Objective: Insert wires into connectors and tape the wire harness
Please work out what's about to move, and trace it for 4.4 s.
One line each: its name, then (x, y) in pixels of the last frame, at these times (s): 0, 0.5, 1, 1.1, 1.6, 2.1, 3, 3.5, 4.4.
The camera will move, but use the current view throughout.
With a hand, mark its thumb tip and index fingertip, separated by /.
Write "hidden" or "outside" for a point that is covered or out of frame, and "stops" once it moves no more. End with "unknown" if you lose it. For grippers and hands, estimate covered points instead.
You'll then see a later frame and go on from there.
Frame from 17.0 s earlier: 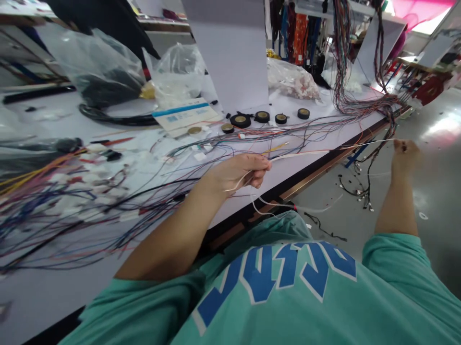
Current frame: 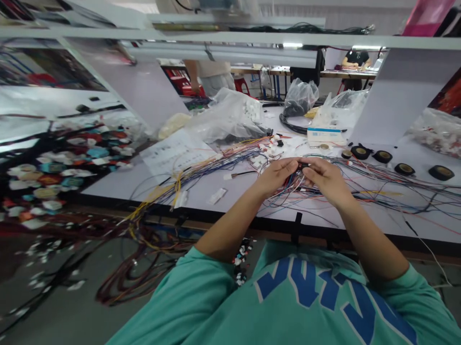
black connector with multicoloured wires: (302, 167) (329, 152) (331, 156) (329, 157) (309, 164) (306, 166) (310, 159) (277, 119) (286, 131)
left hand: (301, 163)/(306, 165) (224, 153)/(225, 147) (250, 167)/(251, 169) (263, 164)/(261, 168) (276, 158)/(276, 158) (300, 170)/(291, 174) (295, 166)/(295, 167) (276, 118)/(272, 128) (286, 140)/(280, 137)
right hand: (300, 169)/(296, 163) (330, 154)/(330, 153) (333, 159)/(335, 153) (331, 159)/(332, 155) (315, 165)/(309, 162) (311, 166)/(304, 166) (309, 166)/(311, 158) (317, 163)/(317, 158) (315, 166)/(313, 162)

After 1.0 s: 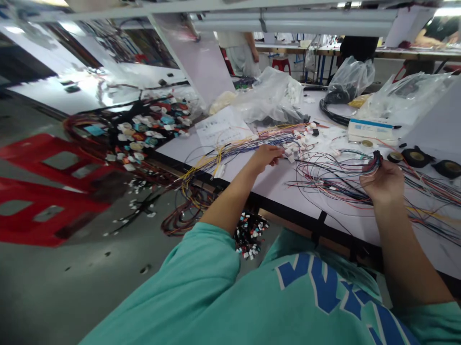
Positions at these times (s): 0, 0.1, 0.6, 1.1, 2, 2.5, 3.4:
black connector with multicoloured wires: (377, 158) (374, 158) (350, 163) (346, 164) (352, 157) (321, 105) (330, 121)
left hand: (282, 154)/(283, 155) (296, 152)/(293, 157) (312, 149)/(312, 149) (338, 168)/(326, 170) (331, 162)/(330, 163) (320, 104)/(314, 115) (328, 131)/(321, 127)
right hand: (378, 161)/(383, 155) (375, 162)/(379, 156) (359, 166)/(349, 160) (354, 166)/(342, 164) (350, 165)/(352, 156) (360, 163)/(360, 157) (356, 166)/(354, 161)

